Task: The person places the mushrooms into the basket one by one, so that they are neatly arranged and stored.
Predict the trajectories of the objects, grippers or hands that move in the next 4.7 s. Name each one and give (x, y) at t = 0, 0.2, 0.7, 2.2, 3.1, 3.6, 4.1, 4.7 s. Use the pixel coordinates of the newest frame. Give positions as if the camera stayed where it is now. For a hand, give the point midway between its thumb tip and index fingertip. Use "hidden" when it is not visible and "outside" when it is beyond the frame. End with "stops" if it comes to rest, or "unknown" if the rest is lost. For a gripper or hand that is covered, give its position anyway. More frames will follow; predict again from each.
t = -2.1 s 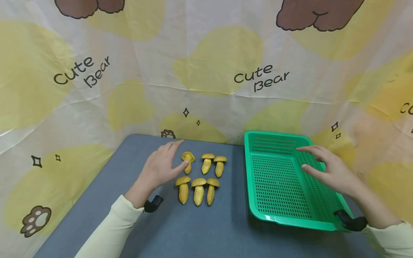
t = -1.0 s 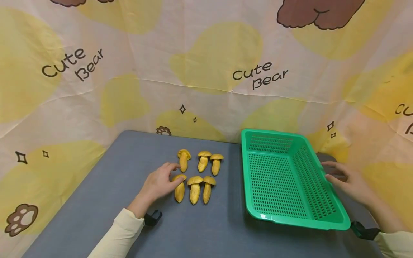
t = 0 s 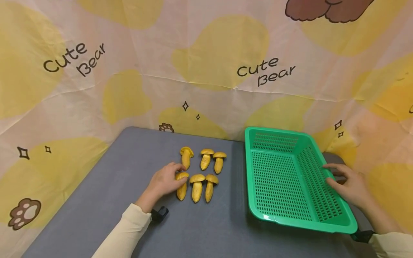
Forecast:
yellow mushroom: (182, 186) (182, 187) (182, 186) (206, 166) (243, 156) (260, 149) (265, 151) (259, 153)
left hand: (184, 175) (184, 176) (184, 175) (207, 156) (243, 146) (260, 140) (267, 142) (261, 146)

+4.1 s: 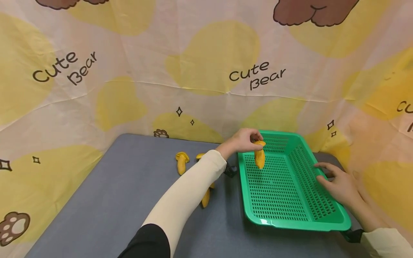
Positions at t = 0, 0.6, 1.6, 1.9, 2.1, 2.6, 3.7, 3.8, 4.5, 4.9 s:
yellow mushroom: (259, 154) (254, 156) (254, 162) stops
left hand: (261, 145) (256, 148) (257, 154) (257, 154) (257, 153) (258, 153) (250, 144) (246, 145) (226, 157) (211, 168)

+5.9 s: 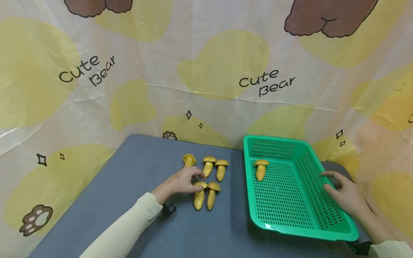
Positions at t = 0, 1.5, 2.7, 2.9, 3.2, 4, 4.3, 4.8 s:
yellow mushroom: (199, 196) (197, 189) (217, 174) (223, 171) (234, 166) (264, 157) (275, 155) (286, 158)
left hand: (202, 184) (200, 181) (219, 166) (226, 163) (237, 158) (267, 148) (276, 147) (287, 151)

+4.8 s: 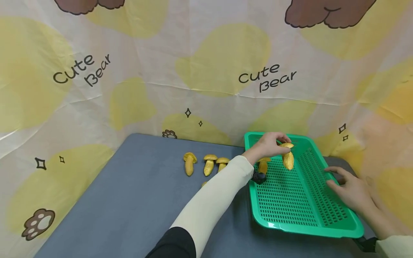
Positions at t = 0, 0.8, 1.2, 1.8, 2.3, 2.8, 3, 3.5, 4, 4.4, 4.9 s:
yellow mushroom: (288, 156) (286, 162) (284, 165) (281, 167) (276, 167) stops
left hand: (289, 147) (287, 154) (286, 158) (284, 160) (280, 161) (278, 161) (279, 161) (286, 151) (292, 146) (275, 151) (250, 158)

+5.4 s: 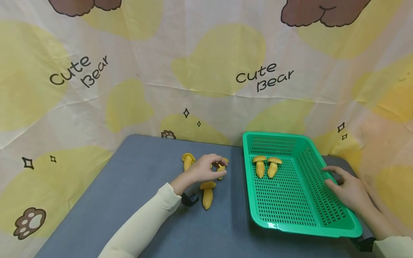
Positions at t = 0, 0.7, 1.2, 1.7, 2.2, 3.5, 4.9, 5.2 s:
yellow mushroom: (208, 195) (208, 195) (208, 195) (208, 195) (210, 187) (237, 159) (292, 161) (295, 167)
left hand: (224, 170) (210, 181) (210, 184) (211, 185) (212, 177) (239, 149) (294, 151) (298, 158)

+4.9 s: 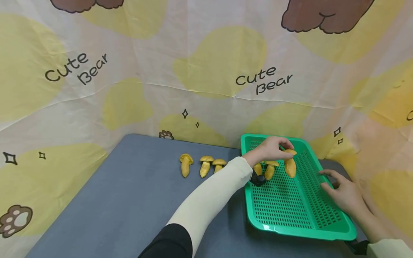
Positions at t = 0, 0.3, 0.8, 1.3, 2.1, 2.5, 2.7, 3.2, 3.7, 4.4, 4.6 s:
yellow mushroom: (290, 163) (292, 170) (293, 171) (292, 172) (288, 173) stops
left hand: (292, 154) (295, 161) (296, 163) (295, 165) (292, 166) (299, 162) (302, 157) (301, 157) (290, 156) (254, 152) (241, 148)

